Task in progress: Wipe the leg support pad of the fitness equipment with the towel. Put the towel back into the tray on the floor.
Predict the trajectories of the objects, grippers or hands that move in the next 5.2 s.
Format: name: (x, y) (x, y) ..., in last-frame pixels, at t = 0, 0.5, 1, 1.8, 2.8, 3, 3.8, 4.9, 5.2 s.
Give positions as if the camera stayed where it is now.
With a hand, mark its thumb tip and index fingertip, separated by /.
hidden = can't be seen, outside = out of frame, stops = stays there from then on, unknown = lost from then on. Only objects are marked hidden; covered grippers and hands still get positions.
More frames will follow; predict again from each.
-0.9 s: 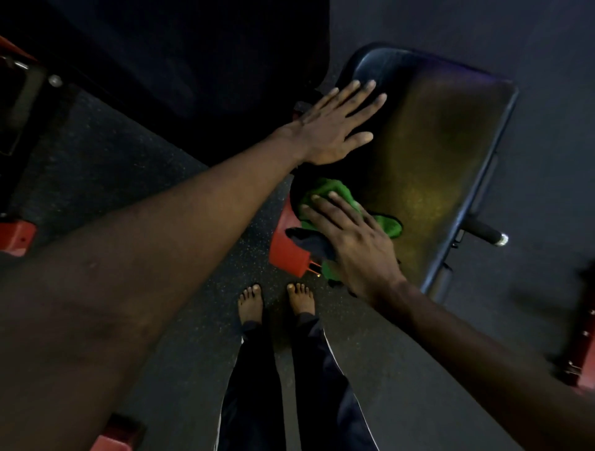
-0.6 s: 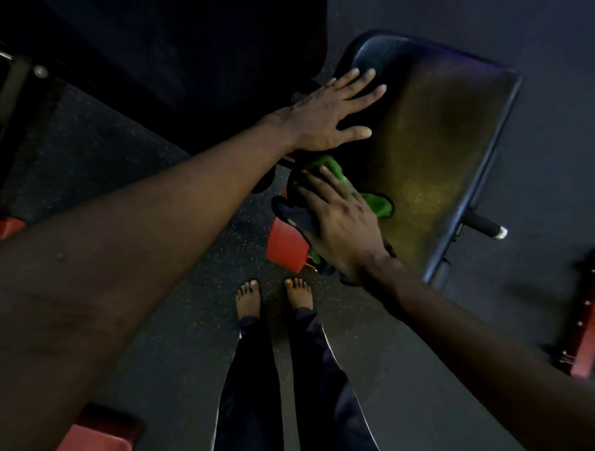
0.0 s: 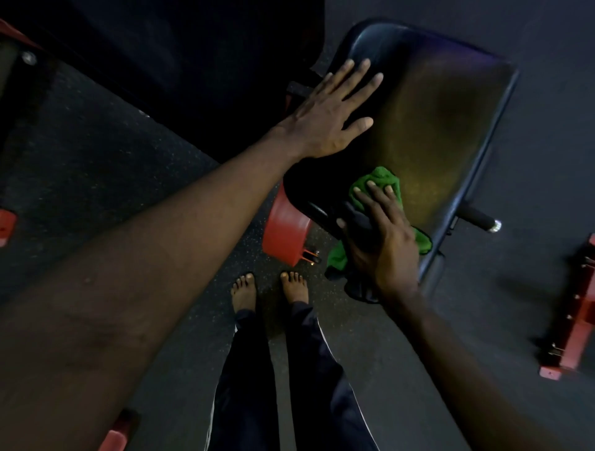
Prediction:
green and dark gray towel: (374, 219) (370, 231) (403, 195) (318, 139) (384, 248) (370, 241) (415, 268) outside hidden
left hand: (366, 124)/(371, 79) (350, 137)/(350, 98) (314, 193)/(303, 157) (301, 225)/(283, 177) (304, 215)/(282, 176) (304, 214)/(287, 177) (346, 241)/(334, 204) outside unknown
right hand: (339, 227)/(357, 190) (350, 263)/(355, 217) (380, 178)/(398, 150) (294, 162)/(293, 134) (364, 264)/(364, 232) (349, 260)/(346, 226) (394, 283)/(404, 254) outside unknown

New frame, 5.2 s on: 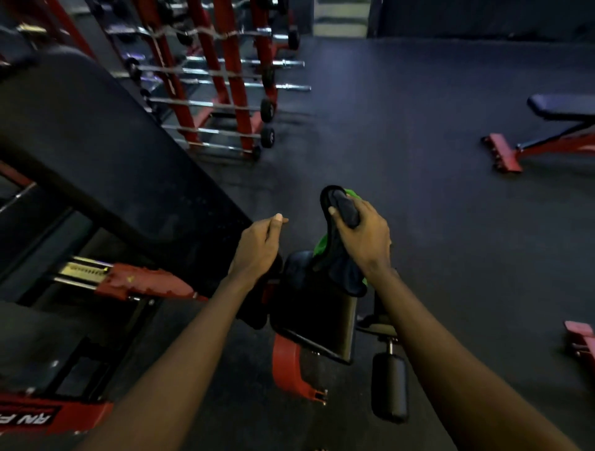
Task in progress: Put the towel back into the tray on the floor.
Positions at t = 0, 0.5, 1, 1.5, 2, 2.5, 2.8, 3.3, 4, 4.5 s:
green and dark gray towel: (338, 244) (358, 157) (341, 122) (146, 157) outside hidden hidden hidden outside outside
left hand: (278, 214)/(286, 219) (229, 113)/(245, 133) (167, 62)/(195, 91) outside unknown
right hand: (333, 206)/(345, 194) (343, 92)/(357, 106) (320, 43)/(333, 57) (63, 74)/(102, 74) outside unknown

